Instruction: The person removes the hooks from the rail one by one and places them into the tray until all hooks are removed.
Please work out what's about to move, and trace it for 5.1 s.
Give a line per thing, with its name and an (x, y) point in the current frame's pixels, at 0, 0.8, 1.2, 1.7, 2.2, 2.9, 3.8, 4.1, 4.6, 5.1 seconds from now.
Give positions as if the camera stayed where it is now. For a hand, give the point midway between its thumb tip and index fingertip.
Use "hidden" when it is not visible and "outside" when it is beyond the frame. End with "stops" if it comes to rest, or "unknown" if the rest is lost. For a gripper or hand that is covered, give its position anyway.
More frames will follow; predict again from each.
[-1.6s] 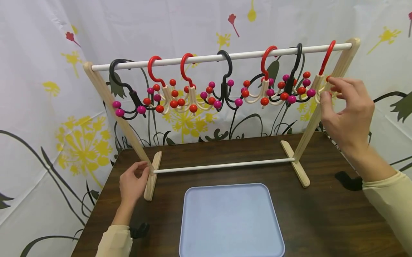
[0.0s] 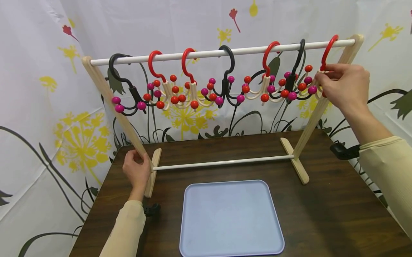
red and cream hook with red balls: (323, 71) (322, 72) (321, 79) (315, 99) (285, 146) (258, 188) (256, 193) stops
right hand: (310, 70) (308, 68) (309, 77) (306, 98) (277, 144) (250, 184) (248, 189) (248, 190) (250, 189) (270, 170)

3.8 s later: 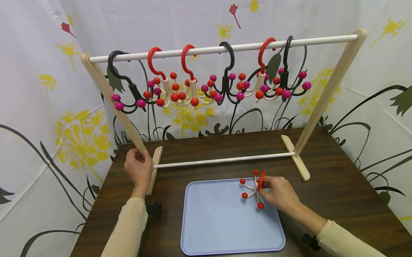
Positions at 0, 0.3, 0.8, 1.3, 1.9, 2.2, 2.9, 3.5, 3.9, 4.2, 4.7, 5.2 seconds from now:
black hook with magenta balls: (285, 76) (285, 76) (285, 76) (285, 76) (285, 76) (285, 76) (286, 75) (298, 68) (305, 72) (315, 65) (320, 78) (300, 136)
right hand: (249, 186) (249, 187) (250, 186) (270, 167) (299, 84) (285, 76) (274, 80) (288, 71) (296, 75) (304, 67) (309, 82) (291, 139)

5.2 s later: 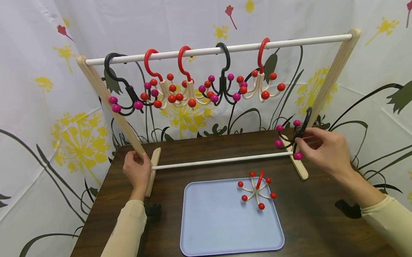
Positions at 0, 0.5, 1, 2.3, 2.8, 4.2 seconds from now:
black hook with magenta balls: (297, 136) (288, 177) (280, 204) (259, 211) stops
right hand: (289, 138) (280, 179) (270, 204) (252, 209) (253, 208) (272, 165)

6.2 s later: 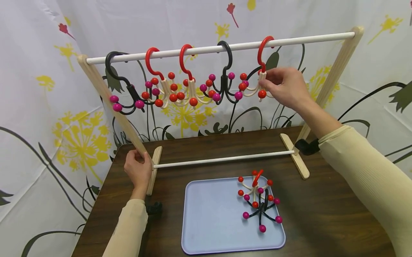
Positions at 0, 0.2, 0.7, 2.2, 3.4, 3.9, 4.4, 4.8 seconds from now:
red and cream hook with red balls: (262, 75) (264, 73) (275, 61) (251, 232) (250, 229) stops
right hand: (251, 81) (253, 79) (264, 67) (241, 234) (242, 227) (239, 226) (240, 225) (247, 226)

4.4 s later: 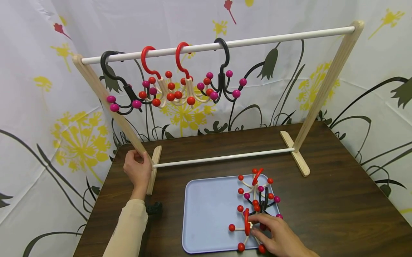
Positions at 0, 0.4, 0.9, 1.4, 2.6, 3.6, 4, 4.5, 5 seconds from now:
black hook with magenta balls: (221, 76) (221, 76) (221, 76) (221, 76) (220, 77) (241, 60) (241, 97) (229, 154) (227, 183)
right hand: (240, 224) (247, 225) (253, 214) (259, 156) (212, 78) (229, 64) (232, 100) (219, 155) (215, 180)

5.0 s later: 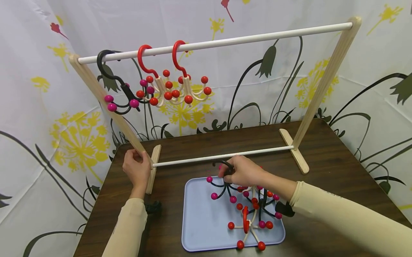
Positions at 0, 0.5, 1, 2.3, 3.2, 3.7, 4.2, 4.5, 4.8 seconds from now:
black hook with magenta balls: (226, 182) (228, 195) (230, 200) stops
red and cream hook with red balls: (186, 80) (186, 80) (186, 80) (186, 80) (186, 80) (186, 80) (187, 79) (189, 75) (194, 69)
right hand: (214, 179) (216, 188) (220, 195) (218, 183) (199, 87) (177, 79) (176, 82) (178, 77) (184, 72)

